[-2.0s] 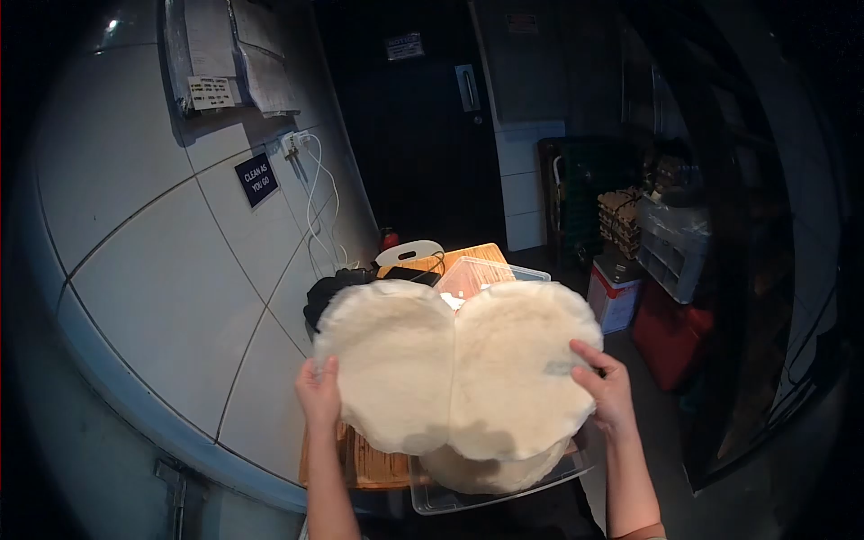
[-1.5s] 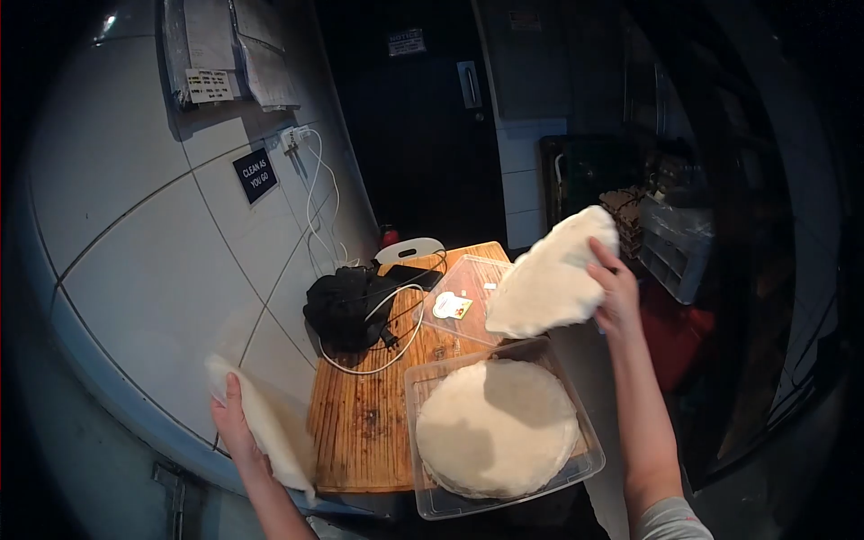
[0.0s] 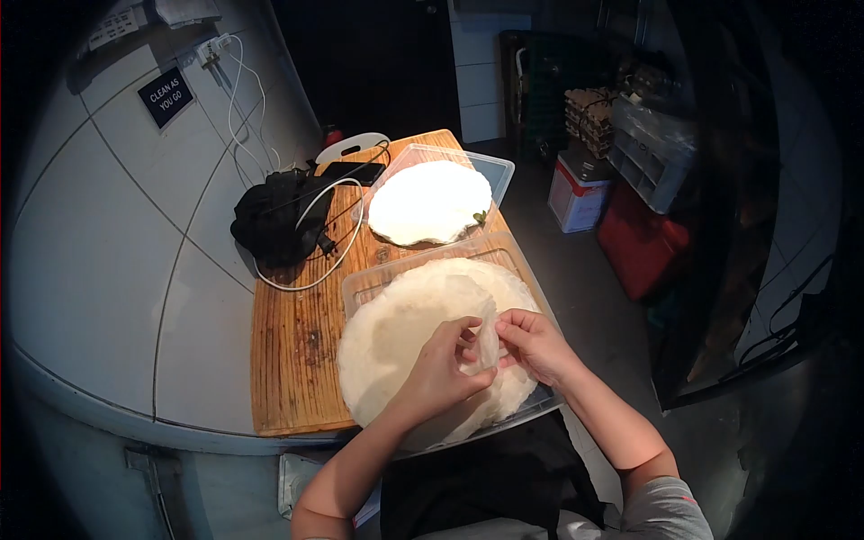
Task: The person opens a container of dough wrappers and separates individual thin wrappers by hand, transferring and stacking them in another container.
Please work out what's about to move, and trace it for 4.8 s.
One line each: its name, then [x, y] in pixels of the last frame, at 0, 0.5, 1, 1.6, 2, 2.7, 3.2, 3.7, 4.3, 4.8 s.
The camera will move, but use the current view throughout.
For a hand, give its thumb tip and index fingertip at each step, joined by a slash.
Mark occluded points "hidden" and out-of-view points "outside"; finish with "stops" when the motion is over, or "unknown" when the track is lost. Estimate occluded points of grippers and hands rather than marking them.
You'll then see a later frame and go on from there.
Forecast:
thin round dough wrapper: [414, 362] [413, 360] [419, 358] [418, 370] [361, 293] [447, 343] [443, 365] [445, 372] [453, 352] [451, 366]
left hand: [496, 372]/[478, 322] [483, 370]/[473, 327] [439, 353]/[438, 331] [414, 398]/[411, 377] [440, 323]/[385, 255] [401, 317]/[402, 323] [432, 318]/[434, 303] [431, 304]/[428, 288] [380, 317]/[382, 308] [425, 292]/[429, 287]
right hand: [498, 321]/[491, 330] [496, 319]/[486, 324] [495, 358]/[500, 338] [426, 331]/[432, 330] [431, 311]/[426, 280] [494, 314]/[504, 332] [473, 336]/[473, 336] [463, 327]/[454, 322] [516, 296]/[489, 279] [478, 318]/[456, 305]

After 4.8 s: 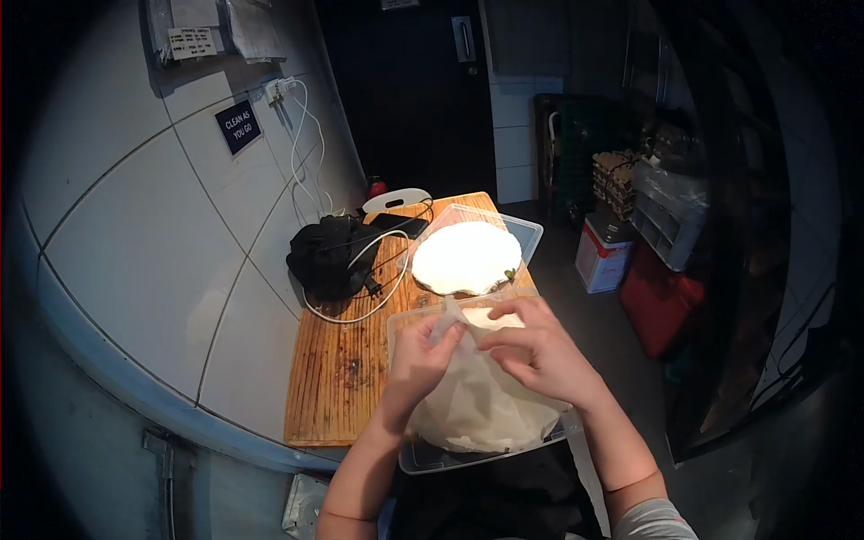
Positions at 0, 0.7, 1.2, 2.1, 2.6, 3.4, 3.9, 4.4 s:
thin round dough wrapper: [479, 385] [490, 371] [485, 385] [472, 382] [460, 386] [439, 387] [435, 386] [413, 380]
thin round dough wrapper: hidden hidden hidden hidden hidden [527, 404] [506, 394] [537, 361]
left hand: [463, 327]/[466, 323] [429, 353]/[431, 337] [477, 335]/[479, 340] [447, 349]/[458, 343] [469, 345]/[467, 359] [457, 354]/[462, 350] [455, 356]/[452, 363] [379, 334]/[382, 340]
right hand: [504, 346]/[488, 334] [524, 327]/[506, 312] [479, 346]/[484, 274] [513, 314]/[510, 322] [507, 320]/[521, 319] [495, 368]/[489, 364] [506, 365]/[491, 359] [576, 339]/[559, 322]

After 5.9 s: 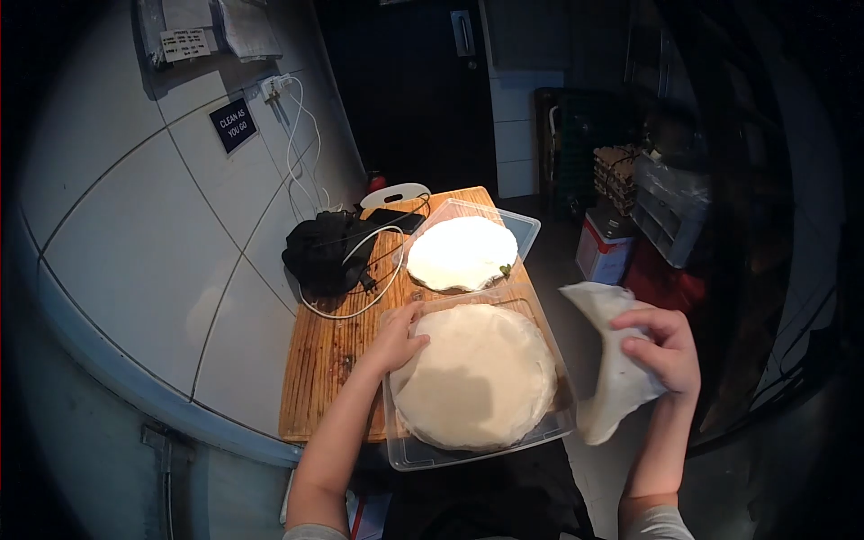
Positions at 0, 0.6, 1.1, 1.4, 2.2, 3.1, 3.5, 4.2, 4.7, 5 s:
thin round dough wrapper: [474, 375] [513, 392] [513, 392] [513, 392] [513, 392] [513, 392] [513, 392] [513, 392] hidden hidden
thin round dough wrapper: [614, 358] [436, 364] [430, 353] [428, 352] [427, 350] [425, 352] [428, 352] [452, 348] [453, 371] [443, 377]
left hand: [428, 334]/[421, 305] [388, 334]/[370, 303] [494, 391]/[478, 342] [482, 383]/[477, 343] [486, 379]/[476, 344] [453, 350]/[450, 338] [463, 352]/[464, 362] [396, 336]/[400, 350] [429, 398]/[420, 396] [384, 344]/[385, 341]
right hand: [625, 348]/[614, 325] [477, 321]/[478, 309] [499, 367]/[482, 320] [499, 373]/[478, 321] [475, 368]/[475, 322] [486, 368]/[471, 344] [476, 361]/[468, 344] [503, 351]/[490, 334] [446, 345]/[464, 331] [429, 349]/[437, 340]

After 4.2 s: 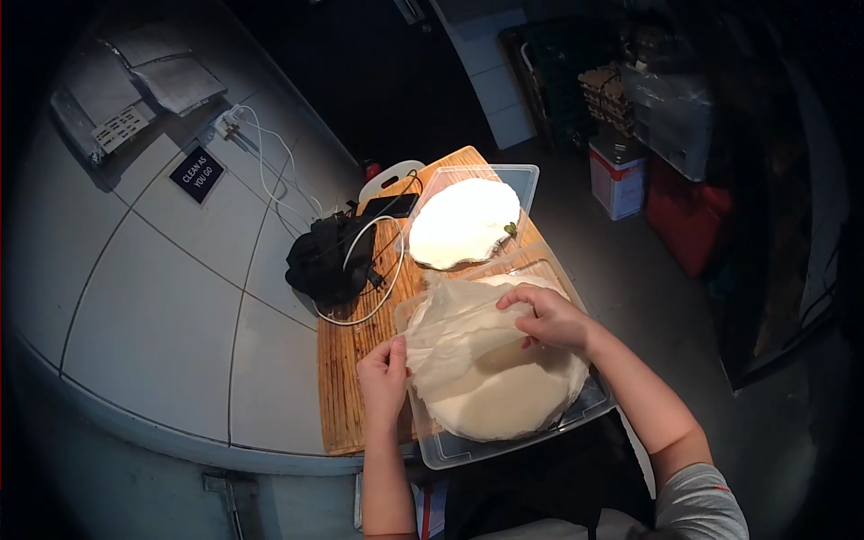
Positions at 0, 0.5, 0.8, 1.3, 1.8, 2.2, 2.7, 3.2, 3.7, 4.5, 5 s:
thin round dough wrapper: [462, 335] [455, 369] [449, 375] [457, 388] [463, 390] [463, 371] [460, 392] [455, 370] [455, 392] [419, 360] [412, 352]
thin round dough wrapper: hidden hidden hidden hidden hidden hidden hidden hidden hidden [475, 352] [483, 328]
left hand: [401, 336]/[411, 348] [428, 408]/[421, 405] [380, 354]/[385, 348] [393, 340]/[395, 325] [413, 342]/[397, 323] [401, 351]/[381, 332] [421, 336]/[432, 337] [375, 338]/[386, 348] [436, 341]/[442, 326] [402, 343]/[407, 324] [374, 322]/[381, 331]
right hand: [517, 326]/[500, 310] [446, 339]/[462, 319] [423, 352]/[432, 338] [422, 351]/[417, 313] [436, 336]/[457, 338] [478, 304]/[484, 310] [429, 344]/[444, 332] [480, 296]/[484, 300] [437, 336]/[453, 334] [455, 320]/[467, 329] [464, 294]/[487, 298]

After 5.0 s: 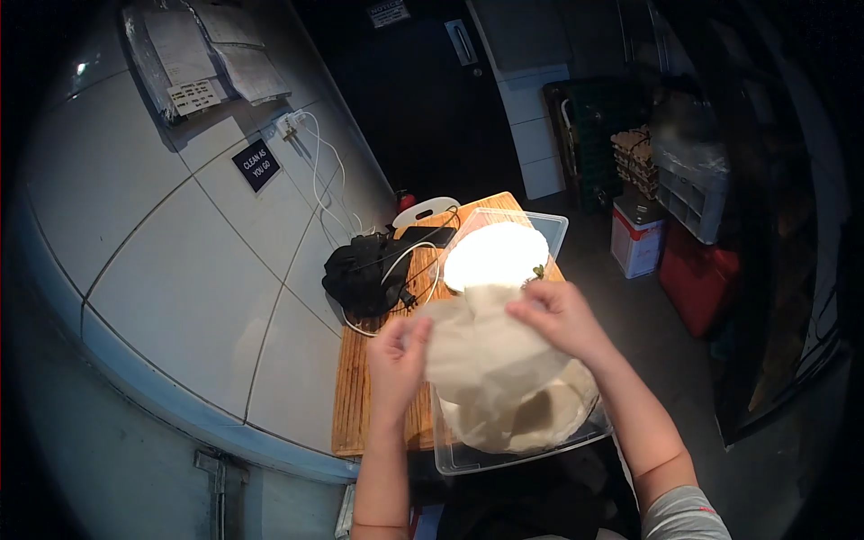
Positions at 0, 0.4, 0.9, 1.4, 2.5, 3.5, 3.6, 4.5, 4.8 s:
stack of dough wrappers with green strip: [495, 258] [495, 258] [495, 258] [495, 258] [495, 258] [495, 258] [495, 258] [479, 254] [471, 243]
thin round dough wrapper: [456, 354] [428, 354] [428, 370] [480, 338] [511, 385] hidden hidden hidden hidden
thin round dough wrapper: [520, 340] [536, 318] [582, 303] [629, 326] [518, 378] stops
left hand: [428, 322]/[430, 333] [376, 338]/[382, 358] [352, 354]/[365, 363] [438, 282]/[461, 271] [443, 340]/[477, 343] [518, 404]/[495, 360] [514, 416]/[489, 362] [504, 416]/[473, 364] [497, 405]/[465, 363]
right hand: [509, 308]/[525, 316] [566, 277]/[574, 295] [637, 260]/[636, 274] [641, 262]/[635, 251] [539, 345]/[523, 323] [504, 387]/[505, 346] [508, 385]/[509, 340] [493, 299]/[495, 278] [496, 256]/[502, 257]

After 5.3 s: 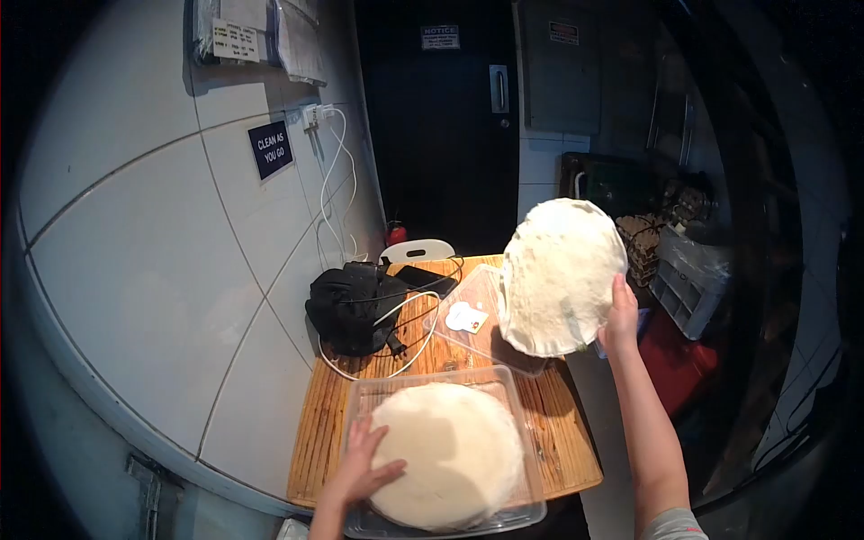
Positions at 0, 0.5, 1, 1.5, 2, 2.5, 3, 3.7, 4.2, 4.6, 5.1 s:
clear plastic container of wrappers: [443, 452] [387, 433] [380, 432] [407, 439] [512, 404] [509, 349] [509, 338] stops
clear plastic lid with sticker: [486, 319] [486, 319] [500, 315] [601, 359] [648, 389] [603, 403] [495, 485] [481, 464] stops
stack of dough wrappers with green strip: [562, 278] [549, 314] [521, 330] [633, 391] [663, 421] [638, 435] [538, 488] [514, 456] [488, 462] [494, 460] [496, 456]
thin round dough wrapper: [444, 454] [386, 434] [380, 430] [404, 438] [513, 399] [510, 343] [506, 331] stops
left hand: [406, 469]/[385, 429] [348, 462]/[326, 427] [316, 499]/[284, 491] [338, 529]/[340, 521] [432, 440]/[420, 433] [443, 367]/[437, 368] [418, 411]/[413, 402] [476, 489]/[466, 445] [496, 510]/[495, 490] [522, 518]/[517, 491] [525, 500]/[518, 484]
right hand: [618, 275]/[600, 268] [594, 301]/[575, 295] [555, 325]/[556, 316] [675, 395]/[676, 375] [670, 448]/[659, 437] [657, 446]/[653, 426] [583, 459]/[581, 440] [548, 417]/[548, 407] [547, 489]/[525, 477] [538, 493]/[524, 479] [532, 499]/[522, 485]

